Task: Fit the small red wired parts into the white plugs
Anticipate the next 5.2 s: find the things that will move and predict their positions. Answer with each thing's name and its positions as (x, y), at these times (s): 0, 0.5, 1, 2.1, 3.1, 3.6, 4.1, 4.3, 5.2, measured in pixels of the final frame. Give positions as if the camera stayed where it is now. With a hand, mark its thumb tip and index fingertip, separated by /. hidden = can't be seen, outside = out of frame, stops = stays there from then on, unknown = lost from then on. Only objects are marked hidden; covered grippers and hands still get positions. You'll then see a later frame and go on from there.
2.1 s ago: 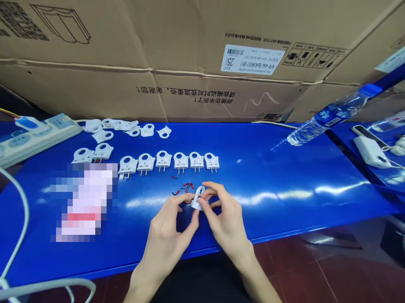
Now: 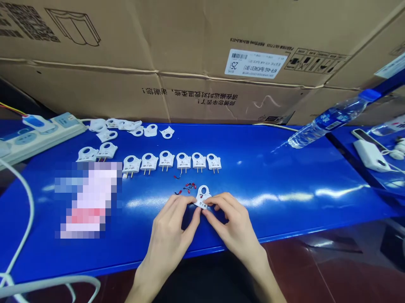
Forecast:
white plug: (202, 198) (233, 171) (227, 160) stops
white plug: (214, 162) (214, 162) (214, 162) (212, 168) (202, 203) (202, 202) (203, 201) stops
small red wired part: hidden hidden hidden hidden hidden (198, 183) (203, 180) (205, 182) (203, 194)
left hand: (196, 209)/(198, 203) (198, 210)/(201, 206) (198, 210)/(201, 206) (195, 208)/(194, 196) (193, 213)/(198, 210) (195, 213)/(198, 208) (196, 213)/(200, 208) (196, 213)/(200, 208) (199, 211)/(198, 204)
right hand: (206, 210)/(203, 206) (238, 180)/(237, 178) (233, 166)/(232, 163) (218, 177)/(217, 172) (207, 190)/(196, 186) (207, 188)/(204, 187) (210, 186)/(204, 182) (212, 185)/(206, 184) (208, 192)/(201, 192)

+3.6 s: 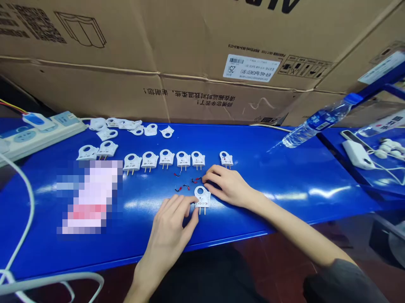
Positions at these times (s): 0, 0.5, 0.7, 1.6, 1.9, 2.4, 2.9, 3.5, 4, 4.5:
white plug: (202, 197) (204, 196) (204, 196) (207, 196) (207, 196) (207, 196) (208, 196) (208, 195) (208, 194) (211, 185)
small red wired part: (198, 180) (203, 177) (204, 179) (203, 189) (204, 193) (203, 194) (203, 195) (204, 194) (204, 194) (207, 186)
left hand: (195, 207)/(198, 203) (197, 207)/(200, 203) (197, 207)/(200, 203) (199, 206)/(198, 199) (200, 207)/(196, 199) (200, 206)/(199, 199) (201, 205)/(200, 198) stops
right hand: (206, 184)/(204, 183) (209, 182)/(203, 179) (211, 181)/(205, 181) (208, 188)/(201, 187) (205, 193)/(201, 194) (205, 195)/(201, 194) (206, 196)/(203, 195) (208, 211)/(201, 187) (210, 205)/(201, 186) (214, 195)/(208, 179)

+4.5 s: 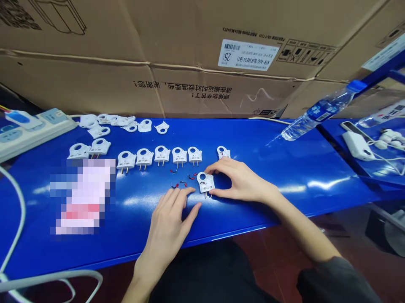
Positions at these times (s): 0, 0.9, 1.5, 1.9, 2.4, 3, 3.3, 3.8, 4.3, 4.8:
white plug: (205, 182) (209, 154) stops
white plug: (194, 154) (194, 154) (194, 156) (197, 177) (195, 193) (197, 192) stops
small red wired part: (202, 182) (206, 154) hidden hidden hidden hidden hidden (207, 154) stops
small red wired part: hidden hidden hidden hidden hidden (194, 176) (198, 173) (193, 187) (193, 189) (196, 190)
left hand: (198, 201)/(195, 192) (197, 201)/(196, 192) (196, 201)/(196, 191) (186, 201)/(189, 197) (184, 201)/(189, 199) (192, 201)/(195, 198) (191, 202)/(194, 197) (192, 201)/(186, 198) (193, 200)/(188, 194) (193, 200)/(191, 191)
right hand: (211, 191)/(205, 175) (213, 160)/(209, 148) (200, 163)/(189, 146) (203, 187)/(191, 165) (203, 198)/(194, 183) (204, 176)/(196, 177) (202, 172)/(197, 174) (196, 189)/(193, 189) (196, 188)/(192, 189) (202, 200)/(195, 181)

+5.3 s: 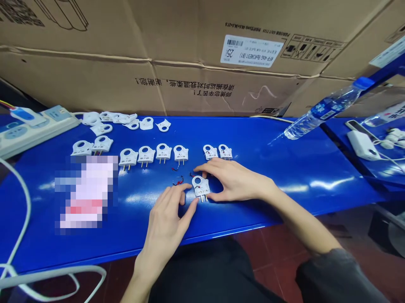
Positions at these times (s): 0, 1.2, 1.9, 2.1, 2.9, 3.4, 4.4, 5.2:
white plug: (201, 186) (195, 154) stops
white plug: (181, 153) (181, 153) (179, 154) (180, 154) (194, 188) (194, 190) (194, 187) (197, 185)
small red wired part: (198, 186) (192, 154) hidden hidden (193, 154) stops
left hand: (196, 198)/(192, 188) (195, 198)/(191, 186) (194, 197)/(191, 184) (190, 196)/(186, 184) (187, 196)/(191, 191) (191, 198)/(192, 193) (192, 195)/(192, 193) (195, 195)/(194, 189)
right hand: (207, 193)/(196, 175) (199, 161)/(193, 142) (180, 166)/(169, 144) (181, 166)/(171, 145) (195, 202)/(184, 173) (198, 176)/(195, 173) (194, 180)/(191, 179) (199, 176)/(193, 176)

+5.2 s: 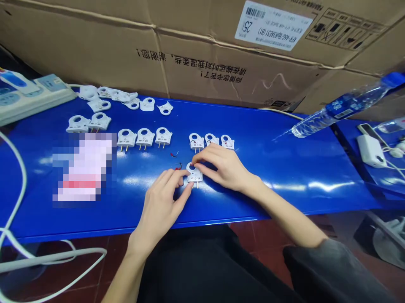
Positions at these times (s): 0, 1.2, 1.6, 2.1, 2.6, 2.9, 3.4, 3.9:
white plug: (194, 173) (193, 171) (193, 172) (191, 158) (179, 140) stops
white plug: (163, 136) (163, 136) (163, 136) (163, 136) (163, 136) (163, 136) (163, 137) (195, 173)
small red wired part: (192, 167) (190, 171) (190, 172) (188, 157) (177, 140) stops
left hand: (191, 183)/(190, 177) (187, 181)/(185, 168) (187, 182)/(186, 172) (184, 183)/(182, 168) (187, 186)/(185, 170) (187, 185)/(186, 171) (173, 179)/(169, 171) (171, 172)/(167, 150)
right hand: (197, 164)/(191, 164) (198, 181)/(185, 159) (201, 180)/(183, 160) (198, 169)/(184, 147) (185, 148)/(173, 131) (176, 145)/(165, 122) (164, 148)/(152, 119) (196, 189)/(184, 164)

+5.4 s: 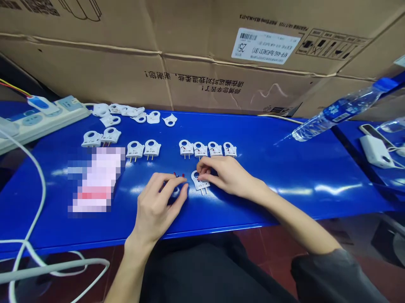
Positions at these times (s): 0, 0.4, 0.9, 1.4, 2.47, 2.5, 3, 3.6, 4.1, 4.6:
white plug: (200, 181) (199, 182) (201, 181) (199, 180) (171, 149) stops
white plug: (152, 148) (152, 148) (152, 148) (152, 148) (152, 148) (152, 148) (150, 150) (168, 187) (168, 183) (166, 180)
small red wired part: (199, 177) (196, 180) (199, 181) (197, 180) (169, 149) stops
left hand: (184, 186)/(187, 180) (193, 193)/(195, 188) (192, 190)/(193, 183) (190, 188)/(190, 185) (152, 175)/(152, 174) (150, 175)/(150, 174) (149, 177)/(150, 174) (167, 191)/(161, 176) (167, 188)/(165, 189) (165, 186)/(164, 185)
right hand: (198, 175)/(195, 174) (197, 178)/(196, 180) (206, 191)/(192, 173) (201, 195)/(191, 173) (170, 161)/(165, 138) (170, 162)/(165, 138) (150, 163)/(139, 136) (167, 206)/(155, 172) (181, 184)/(178, 168) (185, 176)/(183, 168)

